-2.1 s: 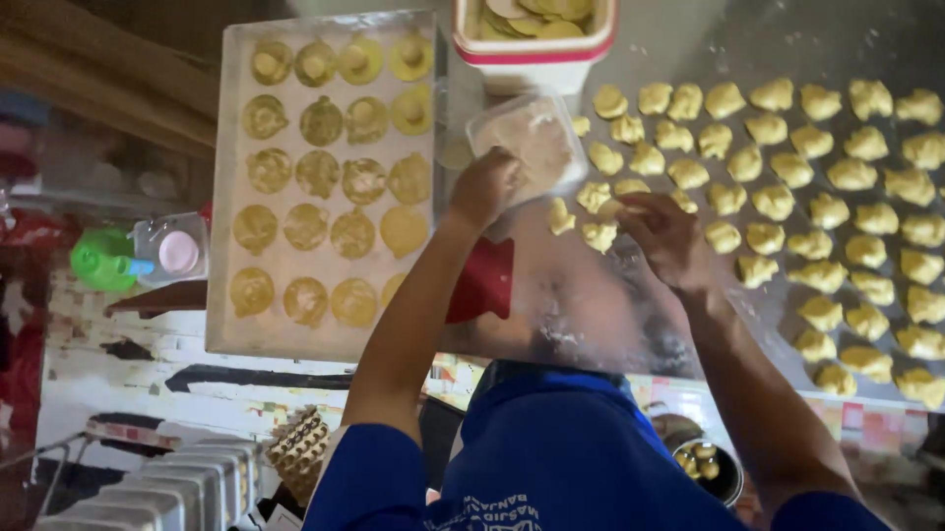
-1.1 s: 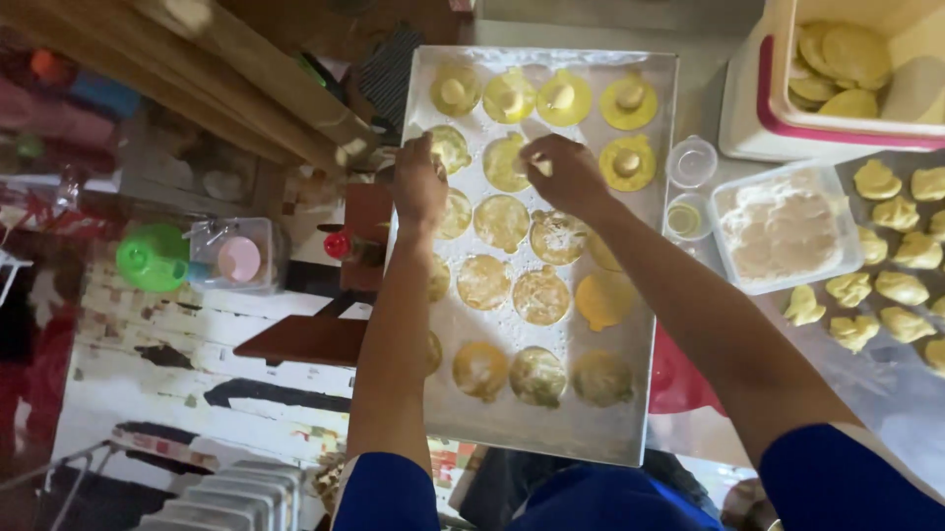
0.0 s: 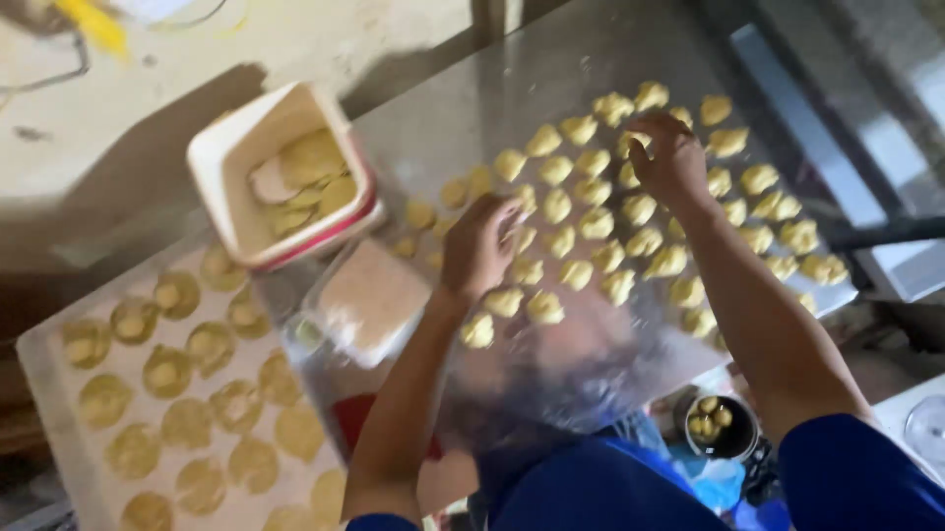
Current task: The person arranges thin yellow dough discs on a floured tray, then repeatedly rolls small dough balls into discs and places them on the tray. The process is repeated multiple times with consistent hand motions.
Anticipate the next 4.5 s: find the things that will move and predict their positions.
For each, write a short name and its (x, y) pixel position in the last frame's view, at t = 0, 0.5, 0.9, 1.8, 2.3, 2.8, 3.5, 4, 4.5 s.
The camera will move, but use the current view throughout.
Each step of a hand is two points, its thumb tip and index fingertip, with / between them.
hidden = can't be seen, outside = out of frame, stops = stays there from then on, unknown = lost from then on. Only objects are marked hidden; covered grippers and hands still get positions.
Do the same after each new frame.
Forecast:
small yellow dough ball: (613, 108) (608, 125) (629, 90) (533, 375) (508, 414) (508, 414) (508, 414) (508, 414) (507, 433)
small yellow dough ball: (651, 96) (645, 109) (663, 90) (619, 338) (607, 361) (598, 379) (598, 379) (598, 379) (610, 392)
left hand: (522, 226)/(522, 205) (600, 133)/(601, 125) (622, 108)/(631, 93) (533, 376)/(528, 368) (504, 452)/(491, 442) outside (333, 482)/(335, 422) (452, 420)/(446, 397) (511, 435)/(509, 418)
right hand: (632, 151)/(623, 135) (644, 114)/(635, 105) (671, 94)/(663, 84) (631, 337)/(613, 326) (521, 395)/(494, 371) (322, 387)/(278, 352) outside (514, 486)/(494, 465) (609, 382)/(601, 377)

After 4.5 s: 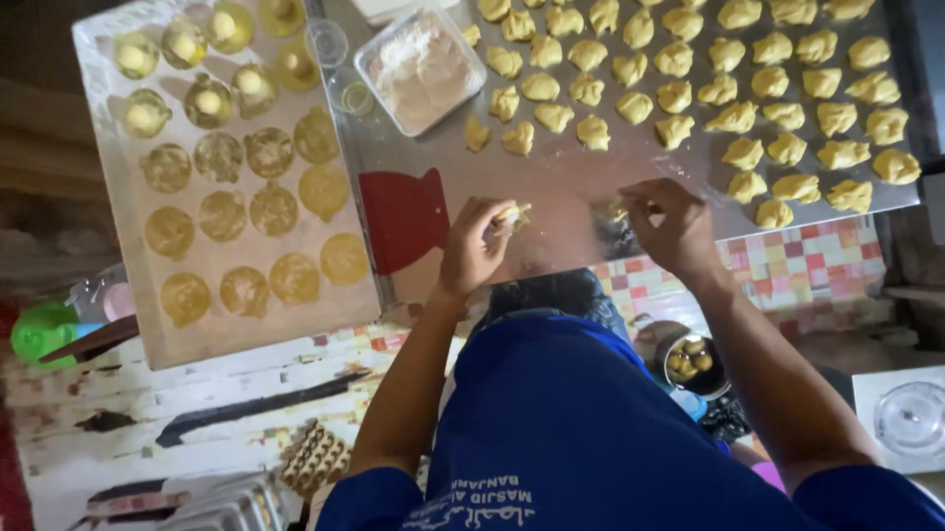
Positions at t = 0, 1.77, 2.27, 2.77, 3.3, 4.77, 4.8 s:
left hand: (513, 223)/(518, 204) (534, 216)/(527, 210) (538, 242)/(533, 235) (514, 220)/(519, 219) (538, 217)/(533, 220) (546, 237)/(539, 233) (547, 229)/(541, 225)
right hand: (623, 201)/(618, 192) (616, 184)/(600, 164) (607, 233)/(603, 203) (620, 210)/(603, 189) (601, 215)/(594, 184) (573, 230)/(567, 202) (574, 210)/(570, 185)

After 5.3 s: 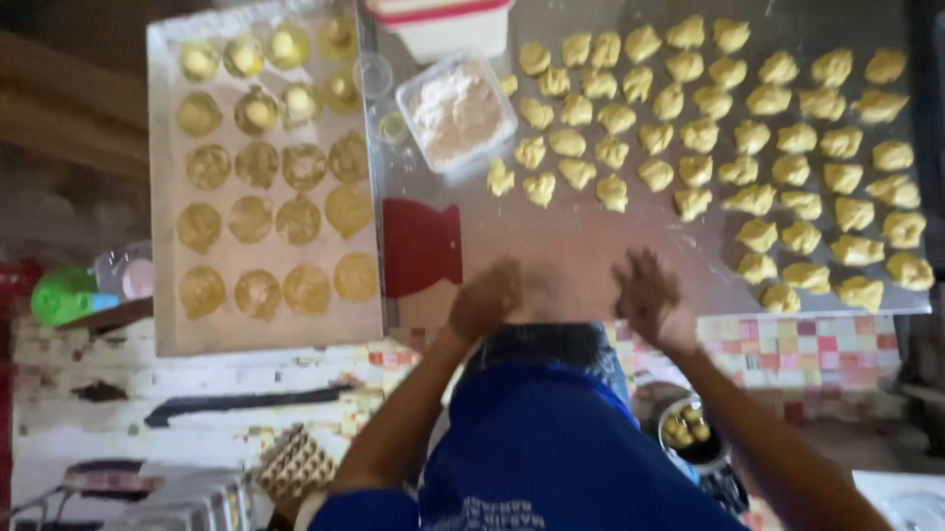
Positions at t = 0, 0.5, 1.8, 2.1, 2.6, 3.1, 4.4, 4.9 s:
left hand: (531, 288)/(530, 280) (552, 275)/(550, 257) (549, 277)/(547, 263) (549, 296)/(551, 276) (531, 274)/(526, 278) (550, 288)/(550, 276) (535, 290)/(539, 275) (511, 289)/(516, 267)
right hand: (615, 295)/(603, 268) (589, 269)/(581, 245) (593, 269)/(589, 254) (586, 301)/(582, 280) (617, 287)/(608, 262) (586, 284)/(583, 259) (579, 293)/(572, 270) (604, 284)/(599, 263)

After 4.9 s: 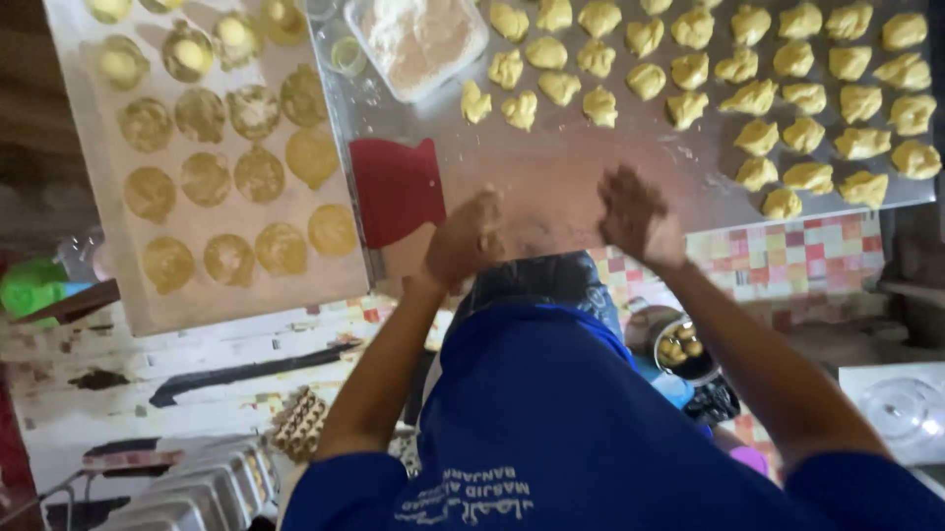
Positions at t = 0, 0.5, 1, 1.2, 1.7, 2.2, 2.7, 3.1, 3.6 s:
small yellow dough ball: hidden (485, 226) (481, 227) (465, 203) (426, 55) (423, 24) (398, 24) (374, 24) (374, 24)
small yellow dough ball: hidden (609, 221) (612, 222) (630, 202) (590, 128) (557, 107) (554, 133) (507, 129) (484, 116)
left hand: (501, 225)/(503, 200) (445, 233)/(431, 238) (482, 233)/(490, 215) (451, 199)/(460, 189) (418, 61)/(415, 49) (402, 33)/(411, 26) (425, 75)/(413, 47) (482, 136)/(478, 87) (449, 109)/(448, 87)
right hand: (597, 208)/(591, 186) (716, 223)/(714, 211) (614, 228)/(614, 210) (641, 201)/(635, 191) (608, 129)/(579, 109) (582, 92)/(551, 71) (573, 137)/(558, 106) (523, 146)/(518, 108) (492, 136)/(496, 111)

